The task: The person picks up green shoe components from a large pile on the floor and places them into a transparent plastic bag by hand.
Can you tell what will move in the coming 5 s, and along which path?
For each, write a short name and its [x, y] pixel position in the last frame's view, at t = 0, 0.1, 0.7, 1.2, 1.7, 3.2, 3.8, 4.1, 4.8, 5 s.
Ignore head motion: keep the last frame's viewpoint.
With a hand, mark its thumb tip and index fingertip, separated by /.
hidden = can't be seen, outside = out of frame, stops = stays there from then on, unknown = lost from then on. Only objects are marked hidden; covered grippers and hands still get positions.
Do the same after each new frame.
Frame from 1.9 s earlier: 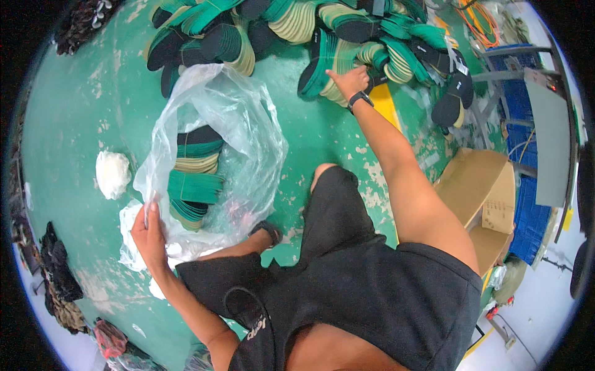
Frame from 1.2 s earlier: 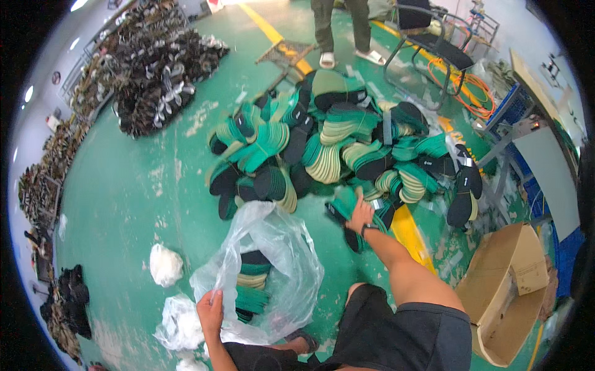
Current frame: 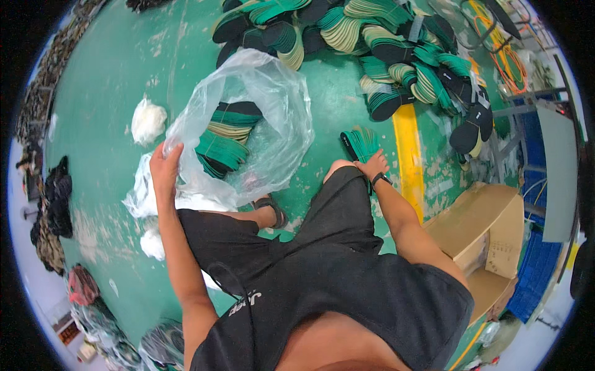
transparent plastic bag: [244, 130] [240, 130] [236, 126] [253, 125] [266, 111] [237, 129] [242, 116] [247, 98] [231, 110] [231, 105]
green and black insole bundle: [361, 147] [359, 145] [234, 149] [242, 90] stops
green and black insole bundle: hidden hidden hidden hidden hidden [286, 125] [211, 108] stops
green and black insole bundle: [277, 4] [277, 4] [277, 4] [277, 4] [277, 4] [277, 4] [277, 4] [277, 4] [279, 7] [260, 21]
left hand: [179, 144]/[177, 139] [174, 145]/[177, 145] [179, 148]/[186, 143] [173, 125]/[181, 122] [192, 115]/[189, 113] [181, 134]/[174, 127] [177, 109]/[177, 106] [197, 107]/[193, 102] [166, 166]/[162, 163] [175, 157]/[171, 149]
right hand: [358, 164]/[383, 150] [358, 163]/[381, 151] [227, 150]/[236, 133] [300, 95]/[301, 93] [391, 72]/[399, 59] [300, 121]/[293, 122] [241, 199]/[249, 200] [288, 77]/[289, 73] [281, 18]/[265, 2] [277, 33]/[268, 5]

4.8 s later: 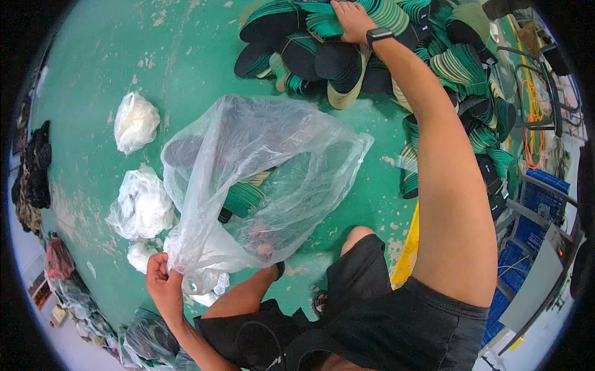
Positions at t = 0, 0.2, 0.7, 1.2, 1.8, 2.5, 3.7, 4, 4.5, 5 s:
transparent plastic bag: [260, 181] [265, 184] [277, 209] [294, 288] [297, 253] [279, 225] [266, 201] [277, 226] [291, 322] [278, 286]
green and black insole bundle: [349, 17] [332, 47] [387, 197] [324, 210] [193, 217] stops
green and black insole bundle: [342, 70] [342, 70] [342, 70] [342, 70] [342, 70] [342, 70] [341, 87] [383, 190] [309, 237] [241, 176]
left hand: [178, 264]/[171, 258] [193, 263]/[183, 247] [188, 258]/[167, 234] [231, 324]/[207, 294] [179, 297]/[144, 267] [178, 265]/[177, 266] [172, 300]/[169, 280] [187, 284]/[161, 248] [247, 347]/[218, 316] [191, 328]/[162, 296]
right hand: [344, 31]/[332, 1] [348, 73]/[354, 25] [377, 208]/[410, 194] [322, 237]/[343, 194] [299, 213]/[310, 207] [286, 173]/[290, 160] [337, 97]/[360, 87] [377, 209]/[403, 192] [328, 253]/[345, 213] [272, 137]/[275, 111]

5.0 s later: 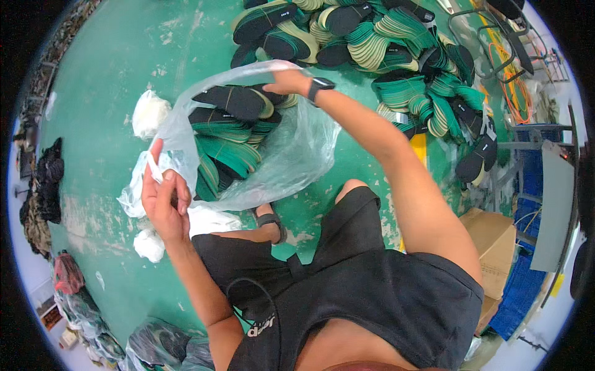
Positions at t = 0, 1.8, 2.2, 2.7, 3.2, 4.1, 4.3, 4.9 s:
transparent plastic bag: [256, 139] [224, 128] [277, 135] [254, 136] [243, 115] [274, 142] [276, 145] [235, 115]
green and black insole bundle: [290, 45] [351, 94] [223, 167] [217, 182] stops
green and black insole bundle: hidden hidden hidden hidden [293, 53] [238, 168] [207, 136] [207, 136]
green and black insole bundle: hidden hidden hidden hidden hidden [308, 52] [308, 52] [288, 51]
left hand: [171, 172]/[159, 142] [164, 162]/[168, 148] [163, 163]/[174, 139] [147, 173]/[154, 157] [132, 180]/[138, 162] [184, 195]/[183, 165] [166, 187]/[160, 160] [164, 180]/[142, 169]
right hand: [262, 88]/[264, 73] [348, 99]/[357, 83] [212, 194]/[201, 149] [281, 54]/[274, 51] [283, 62]/[305, 32] [249, 189]/[225, 139] [213, 166]/[207, 135] [285, 55]/[321, 54]

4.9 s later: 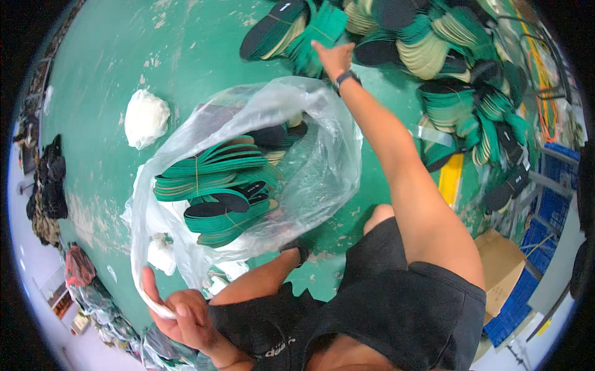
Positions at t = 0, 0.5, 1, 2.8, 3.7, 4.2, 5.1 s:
transparent plastic bag: [251, 172] [236, 171] [277, 263] [339, 246] [375, 245] [337, 198] [327, 184]
green and black insole bundle: [316, 39] [355, 76] [389, 247] hidden hidden hidden hidden
left hand: [177, 301]/[142, 267] [156, 309]/[129, 254] [167, 313]/[149, 262] unknown
right hand: [312, 43]/[357, 44] [361, 95]/[378, 70] [399, 250]/[423, 194] unknown

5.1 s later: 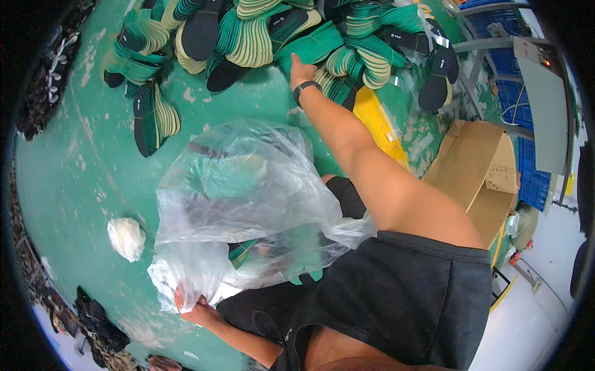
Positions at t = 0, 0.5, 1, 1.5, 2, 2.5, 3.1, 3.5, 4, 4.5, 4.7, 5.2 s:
transparent plastic bag: [251, 209] [249, 203] [243, 215] [277, 245] [288, 300] [283, 286] [267, 210] [253, 191] [250, 193] [281, 280] [281, 294] [250, 303]
green and black insole bundle: [311, 46] [310, 45] [303, 70] [379, 88] [285, 283] [223, 191] [223, 191] [223, 191] [223, 191] [223, 191] [223, 191] hidden
green and black insole bundle: hidden outside outside outside outside outside outside outside outside [404, 112] [421, 184] [258, 245]
left hand: [180, 293]/[179, 285] [190, 298]/[187, 291] [190, 307]/[189, 305] [175, 334]/[156, 320] [197, 359]/[176, 342] [182, 354]/[161, 336] [176, 299]/[173, 286] [177, 311]/[185, 311] [188, 338]/[168, 316] [201, 370]/[168, 350] [204, 355]/[174, 336] [203, 361]/[183, 340]
right hand: [290, 56]/[314, 68] [292, 39]/[333, 44] [291, 69]/[322, 59] [386, 113]/[387, 78] [303, 288]/[262, 284] [253, 186]/[231, 166] [315, 20]/[323, 1] outside [281, 11]/outside [426, 112]/[405, 92] [390, 221]/[388, 162] [275, 265]/[259, 261]

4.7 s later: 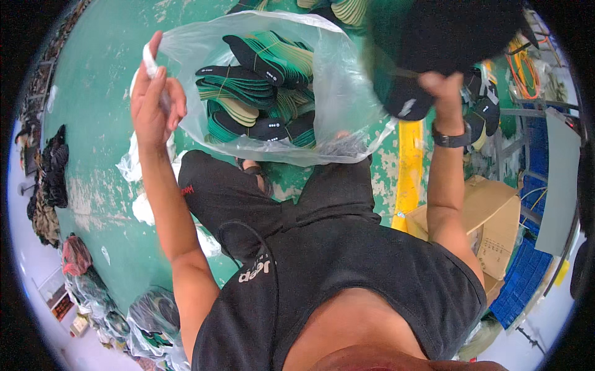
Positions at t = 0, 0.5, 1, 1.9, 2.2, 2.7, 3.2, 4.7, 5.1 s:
transparent plastic bag: [274, 88] [236, 89] [236, 77] [235, 79] [237, 78] [218, 79] [259, 90] [270, 70] [276, 74]
green and black insole bundle: [432, 51] [260, 121] [260, 121] [260, 121] [260, 121] [260, 121] hidden hidden hidden
green and black insole bundle: [243, 17] [243, 17] [243, 17] [253, 9] [265, 23] [311, 20] [246, 129] hidden hidden
left hand: [158, 68]/[163, 38] [127, 119]/[138, 93] [191, 168]/[196, 161] [173, 159]/[177, 157] [166, 159]/[168, 156] [118, 148]/[112, 115] [133, 109]/[140, 81] [172, 115]/[179, 113] [176, 107]/[182, 107]
right hand: [404, 76]/[411, 42] [268, 126]/[259, 107] [251, 23]/[279, 14] [243, 17]/outside [259, 34]/[264, 11] [301, 1]/outside [234, 126]/[230, 97] outside [352, 7]/[372, 6]

